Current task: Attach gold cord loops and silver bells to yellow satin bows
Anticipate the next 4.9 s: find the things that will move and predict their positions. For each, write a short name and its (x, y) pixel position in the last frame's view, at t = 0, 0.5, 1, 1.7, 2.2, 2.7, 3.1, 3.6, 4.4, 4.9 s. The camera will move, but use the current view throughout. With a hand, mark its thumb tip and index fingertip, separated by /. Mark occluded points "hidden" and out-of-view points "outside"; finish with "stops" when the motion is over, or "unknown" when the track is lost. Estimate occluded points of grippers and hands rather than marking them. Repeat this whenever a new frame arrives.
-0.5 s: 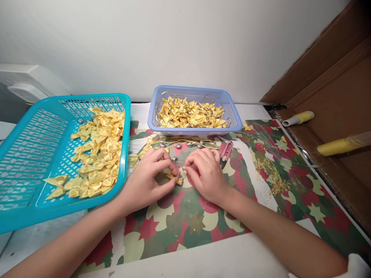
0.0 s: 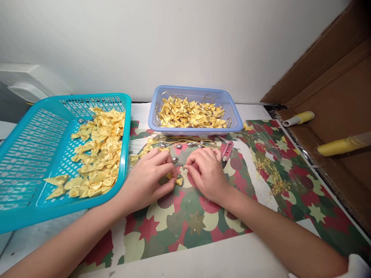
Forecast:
gold cord loop: (181, 168) (181, 169) (182, 168) (183, 164) (182, 166) (186, 162) (183, 164) (180, 173) (182, 169) (184, 167)
left hand: (175, 174)/(173, 180) (175, 175)/(178, 176) (174, 171)/(174, 176) (172, 171)/(174, 173) (177, 172)/(177, 177) (177, 170)/(176, 178) (177, 172)/(177, 180) (175, 178)/(178, 178) (171, 174)/(170, 176) (174, 175)/(170, 175)
right hand: (188, 163)/(190, 169) (187, 164)/(188, 170) (189, 162)/(190, 168) (190, 160)/(192, 164) (188, 161)/(190, 167) (194, 155)/(195, 160) (189, 163)/(184, 161) (185, 170)/(185, 174) (186, 177)/(186, 178) (187, 173)/(185, 174)

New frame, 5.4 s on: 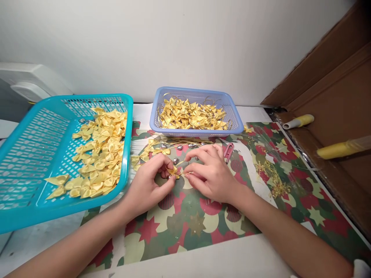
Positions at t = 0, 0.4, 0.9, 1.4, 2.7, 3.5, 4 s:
yellow satin bow with bell: (174, 173) (175, 175) (180, 182) (184, 181) (172, 179) stops
gold cord loop: (182, 164) (185, 169) (185, 177) hidden hidden (183, 185) (184, 185)
left hand: (174, 175)/(172, 175) (173, 175)/(171, 173) (174, 186)/(178, 197) (177, 193)/(181, 201) (179, 177)/(176, 170) (179, 178)/(177, 183) (179, 177)/(178, 183)
right hand: (188, 171)/(187, 175) (191, 170)/(194, 167) (187, 185)/(191, 181) (190, 180)/(196, 189) (184, 178)/(181, 181) (182, 175)/(186, 178) (183, 175)/(186, 180)

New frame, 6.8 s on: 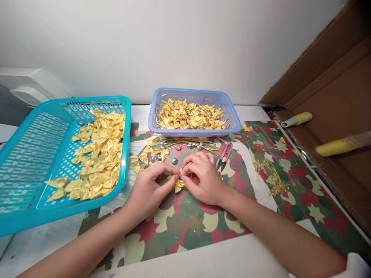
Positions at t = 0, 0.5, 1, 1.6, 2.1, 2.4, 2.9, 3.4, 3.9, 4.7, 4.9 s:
left hand: (177, 175)/(180, 175) (178, 175)/(180, 174) (177, 172)/(175, 166) (177, 172)/(174, 168) (177, 173)/(173, 168) (178, 173)/(173, 167) (178, 173)/(173, 168) (177, 174)/(174, 169) (176, 174)/(174, 172) stops

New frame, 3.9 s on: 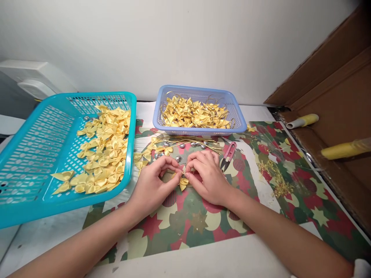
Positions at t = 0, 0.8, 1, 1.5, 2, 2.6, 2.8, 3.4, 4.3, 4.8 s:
left hand: (180, 172)/(178, 169) (180, 173)/(179, 169) (180, 173)/(179, 169) (181, 173)/(180, 171) (177, 169)/(184, 171) (180, 168)/(179, 175) (179, 169)/(178, 175) (180, 171)/(183, 178) (180, 167)/(184, 172) (179, 172)/(181, 164)
right hand: (187, 172)/(188, 174) (186, 173)/(186, 173) (186, 173)/(186, 174) (187, 171)/(187, 174) (187, 171)/(187, 174) (186, 171)/(186, 174) (186, 171)/(187, 174) (188, 170)/(188, 172) (191, 166)/(190, 170) (191, 165)/(191, 169)

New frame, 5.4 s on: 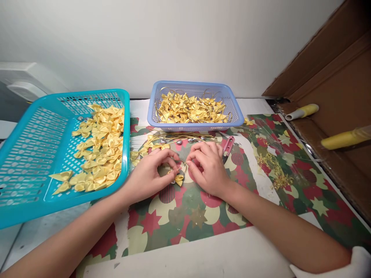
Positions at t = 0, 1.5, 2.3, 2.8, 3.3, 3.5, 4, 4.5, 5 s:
yellow satin bow with bell: (177, 178) (180, 183) (183, 182) (183, 184) (186, 185) stops
left hand: (176, 170)/(179, 163) (180, 175)/(180, 175) (181, 173)/(180, 175) (179, 178)/(183, 182) (178, 177)/(182, 176) (177, 176)/(182, 176) (182, 176)/(183, 173) (185, 177)/(187, 178) (185, 182)/(189, 179)
right hand: (189, 160)/(189, 164) (195, 152)/(193, 156) (196, 151)/(194, 157) (197, 151)/(194, 156) (194, 152)/(193, 157) (195, 151)/(194, 157) (196, 150)/(195, 155) (189, 165)/(187, 171) (192, 162)/(191, 167)

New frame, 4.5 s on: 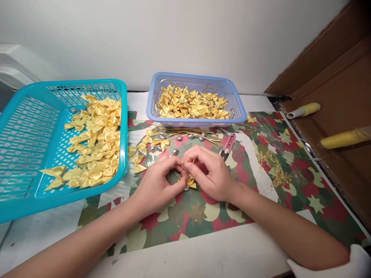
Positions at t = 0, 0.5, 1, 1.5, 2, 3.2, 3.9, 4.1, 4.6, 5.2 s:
yellow satin bow with bell: (190, 182) (187, 181) (189, 171) (186, 163) (184, 164) (185, 166) stops
gold cord loop: (185, 166) (190, 166) (185, 161) (192, 150) (188, 182) (193, 180) (187, 178) (187, 177) (183, 172) (186, 171)
left hand: (185, 174)/(188, 175) (185, 179)/(189, 177) (180, 171)/(171, 175) (181, 162)/(177, 173) (174, 166)/(178, 169) (181, 169)/(184, 171) (180, 168)/(183, 172) (178, 166)/(182, 174) (177, 166)/(181, 177) (180, 165)/(178, 181)
right hand: (190, 162)/(188, 169) (194, 159)/(192, 164) (192, 161)/(191, 166) (205, 154)/(206, 151) (190, 171)/(192, 170) (194, 165)/(197, 174) (193, 167)/(197, 177) (195, 168)/(201, 178) (192, 170)/(197, 175) (190, 166)/(200, 176)

